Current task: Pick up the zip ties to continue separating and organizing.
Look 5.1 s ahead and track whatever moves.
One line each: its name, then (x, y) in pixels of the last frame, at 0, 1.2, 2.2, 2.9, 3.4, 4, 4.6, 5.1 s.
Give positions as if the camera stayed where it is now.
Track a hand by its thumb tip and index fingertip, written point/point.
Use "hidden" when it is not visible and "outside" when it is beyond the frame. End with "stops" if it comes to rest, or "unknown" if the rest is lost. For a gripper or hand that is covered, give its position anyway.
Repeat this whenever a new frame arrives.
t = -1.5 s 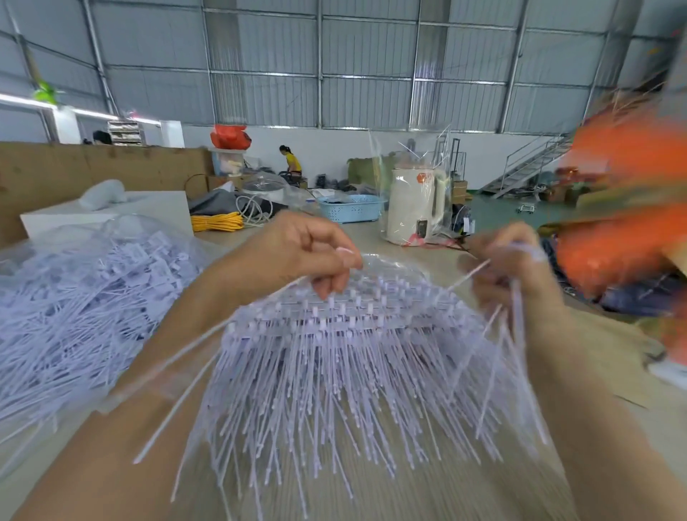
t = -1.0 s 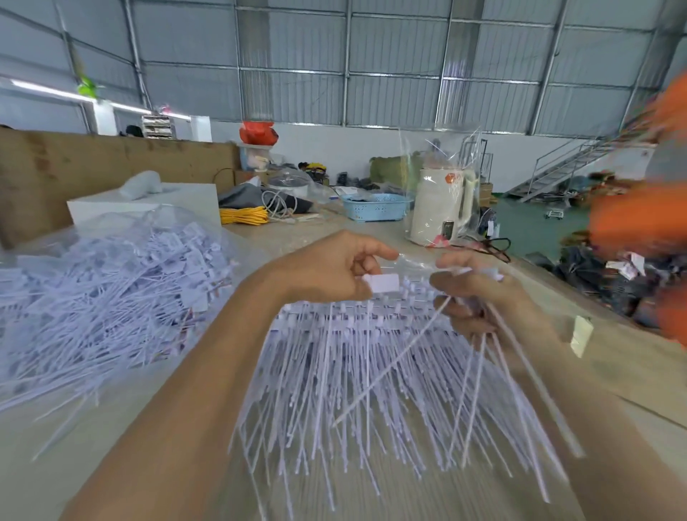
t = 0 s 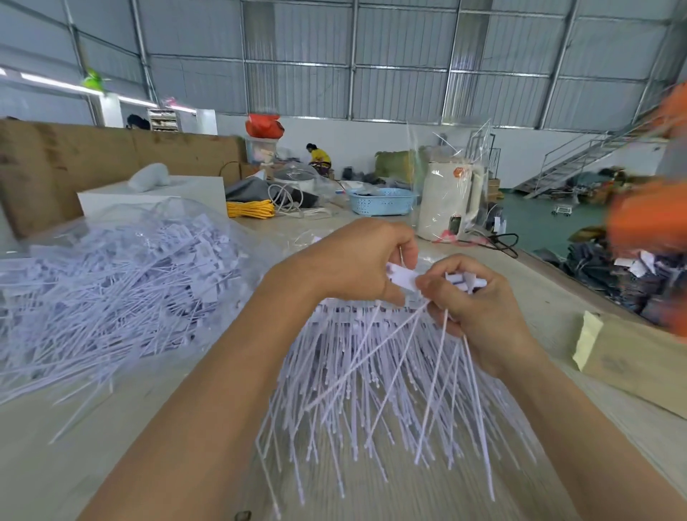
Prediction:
bundle of white zip ties: (435, 322) (505, 324) (419, 339) (421, 343) (509, 321) (435, 337) (418, 346) (421, 347)
left hand: (403, 299)/(413, 266) (403, 305)/(389, 287) (409, 299)/(411, 261) (393, 309)/(394, 307) (376, 300)/(383, 303) (411, 317)/(406, 261) (400, 313)/(404, 262) (392, 298)/(396, 295)
right hand: (417, 280)/(428, 285) (483, 258)/(498, 260) (388, 291)/(399, 294) (400, 307)/(411, 306) (480, 261)/(498, 255) (411, 288)/(422, 287) (390, 301)/(398, 294) (392, 299)/(402, 295)

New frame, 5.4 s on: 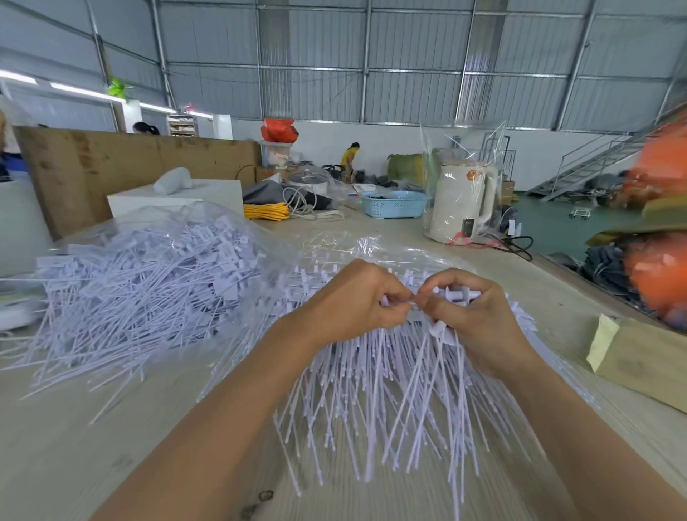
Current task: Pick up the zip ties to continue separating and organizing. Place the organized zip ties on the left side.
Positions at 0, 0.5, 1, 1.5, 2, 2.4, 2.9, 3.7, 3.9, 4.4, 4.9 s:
bundle of white zip ties: (438, 344) (528, 330) (445, 333) (434, 335) (446, 339) (455, 336) (432, 330) (447, 295) (445, 272) (346, 266) (176, 300)
left hand: (405, 302)/(411, 303) (395, 291)/(397, 294) (413, 257)/(425, 251) (413, 278)/(410, 231) (432, 280)/(422, 216) (457, 311)/(449, 292) (441, 280)/(424, 300) (443, 324)/(459, 304) (435, 291)/(461, 266) (350, 280)/(355, 276) (160, 316)/(162, 296)
right hand: (412, 297)/(419, 297) (507, 256)/(519, 254) (430, 272)/(438, 269) (425, 272)/(421, 268) (431, 270)/(442, 266) (455, 264)/(466, 264) (419, 269)/(423, 267) (433, 249)/(446, 243) (435, 218)/(442, 192) (343, 220)/(351, 223) (161, 266)/(185, 277)

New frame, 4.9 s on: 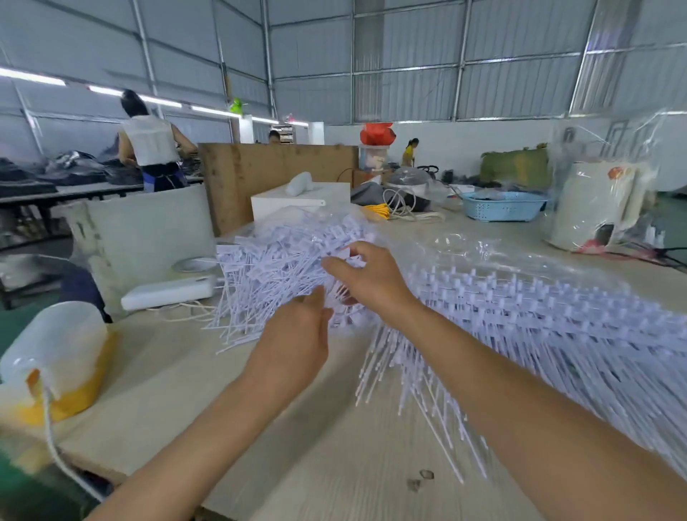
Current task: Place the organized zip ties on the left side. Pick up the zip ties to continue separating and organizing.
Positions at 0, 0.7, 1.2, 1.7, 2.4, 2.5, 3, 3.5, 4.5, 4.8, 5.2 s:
bundle of white zip ties: (335, 288) (340, 264) hidden hidden hidden hidden hidden hidden hidden hidden hidden
strip of joined white zip ties: hidden hidden hidden (518, 289) (526, 290) (534, 275) (570, 189) (544, 147) (470, 349) (475, 343) (489, 332)
left hand: (328, 300)/(324, 283) (346, 270)/(333, 252) (347, 281)/(328, 242) (484, 287)/(500, 287) (513, 277)/(505, 284) (521, 257)/(513, 265) (677, 166)/(648, 167) (578, 95)/(564, 107) (493, 350)/(472, 350) (553, 290)/(511, 299) (584, 287)/(559, 289)
right hand: (325, 257)/(340, 268) (364, 272)/(376, 234) (368, 299)/(376, 263) (539, 307)/(528, 301) (608, 320)/(592, 312) (626, 309)/(611, 295) outside (649, 304)/(644, 309) (665, 318)/(644, 314) (660, 359)/(620, 329) (670, 352)/(631, 308)

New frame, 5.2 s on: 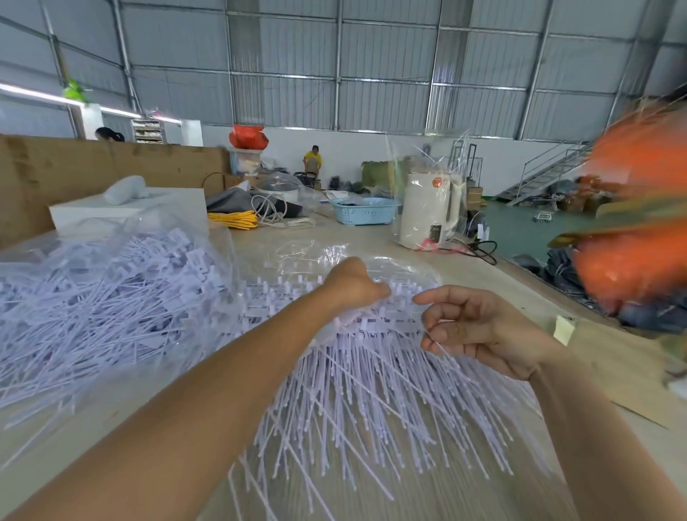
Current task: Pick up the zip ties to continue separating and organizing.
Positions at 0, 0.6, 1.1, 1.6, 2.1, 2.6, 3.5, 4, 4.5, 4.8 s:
strip of joined white zip ties: (317, 342) (299, 359) (292, 373) (284, 387) (284, 385) (276, 391) (292, 375) (279, 373) (276, 377) (271, 372)
bundle of white zip ties: hidden hidden hidden hidden hidden (431, 307) (443, 331) (461, 320) (418, 345) (426, 343)
left hand: (392, 287)/(373, 291) (394, 300)/(390, 294) (433, 325)/(416, 304) (427, 310)/(417, 314) (434, 323)/(428, 307) (400, 340)/(391, 321) (420, 307)/(419, 324) (433, 323)/(417, 313) (434, 364)/(418, 271) (425, 387)/(401, 283)
right hand: (436, 343)/(413, 306) (505, 266)/(501, 274) (415, 285)/(425, 303) (428, 285)/(448, 314) (498, 230)/(508, 267) (398, 286)/(406, 299) (417, 269)/(431, 311) (444, 254)/(455, 292) (377, 335)/(386, 326) (389, 329)/(399, 315)

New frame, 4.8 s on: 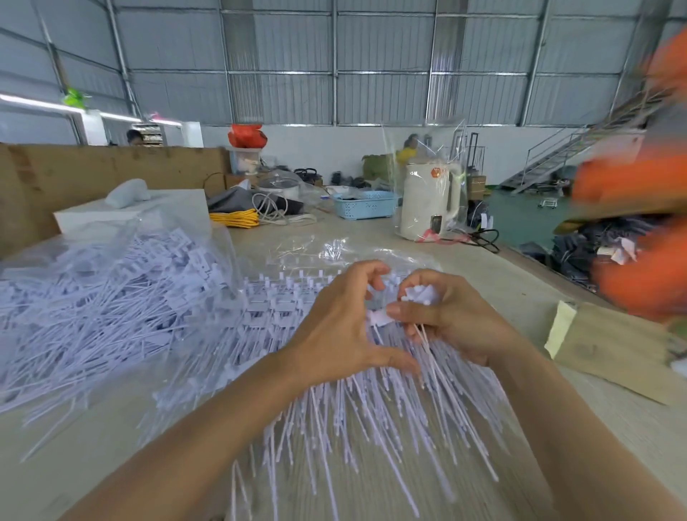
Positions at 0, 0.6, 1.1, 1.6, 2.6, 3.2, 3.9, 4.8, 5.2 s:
strip of joined white zip ties: (274, 360) (270, 362) (263, 359) (263, 364) (269, 360) (290, 362) (276, 352) (257, 372) (283, 364)
bundle of white zip ties: (424, 328) (416, 317) (517, 283) (421, 318) (474, 290) (437, 307) (387, 323) (451, 299) (423, 317)
left hand: (423, 370)/(397, 270) (394, 312)/(385, 329) (378, 307)/(394, 264) (384, 315)/(383, 275) (361, 315)/(364, 331) (344, 361)/(350, 341) (360, 321)/(350, 323) (336, 318)/(348, 330) (312, 375)/(333, 331)
right hand: (387, 315)/(397, 301) (389, 281)/(401, 297) (502, 222)/(517, 234) (380, 285)/(384, 296) (442, 246)/(451, 258) (406, 295)/(413, 287) (345, 306)/(365, 308) (404, 271)/(425, 267) (388, 291)/(388, 278)

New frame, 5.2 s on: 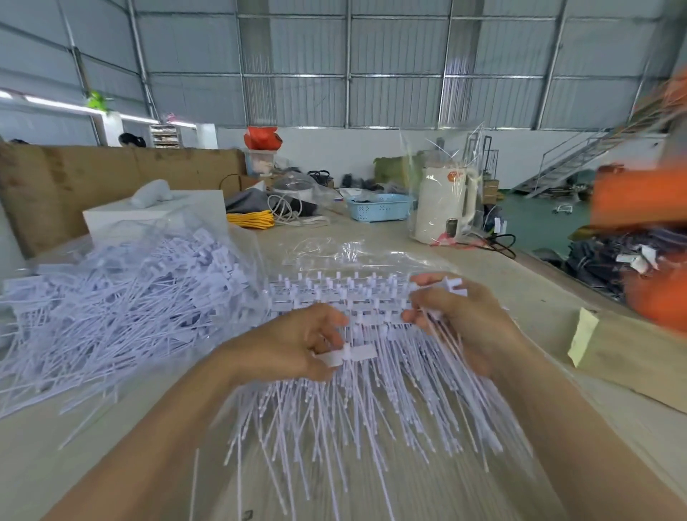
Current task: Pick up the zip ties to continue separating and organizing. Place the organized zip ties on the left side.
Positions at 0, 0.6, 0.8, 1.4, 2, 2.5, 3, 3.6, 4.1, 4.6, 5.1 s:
strip of joined white zip ties: (306, 365) (294, 354) (297, 353) (294, 359) (306, 342) (309, 351) (311, 345) (240, 382) stops
bundle of white zip ties: (445, 322) (382, 336) (385, 335) (388, 343) (503, 279) (405, 274) (377, 312) (331, 224) (162, 301) (162, 281) (189, 279)
left hand: (334, 377)/(354, 334) (356, 349)/(348, 348) (357, 348)/(355, 335) (364, 336)/(367, 344) (358, 330)/(355, 326) (361, 323)/(354, 340) (336, 284)/(350, 314) (318, 259)/(322, 210) (125, 339)/(153, 341) (124, 289)/(137, 282) (156, 287)/(147, 275)
right hand: (410, 296)/(410, 283) (348, 298)/(357, 315) (337, 342)/(362, 320) (354, 325)/(361, 332) (487, 220)/(503, 233) (364, 231)/(376, 228) (335, 261)/(341, 258) (315, 156)/(327, 156) (146, 275)/(165, 270) (192, 267)/(220, 243) (203, 293)/(218, 255)

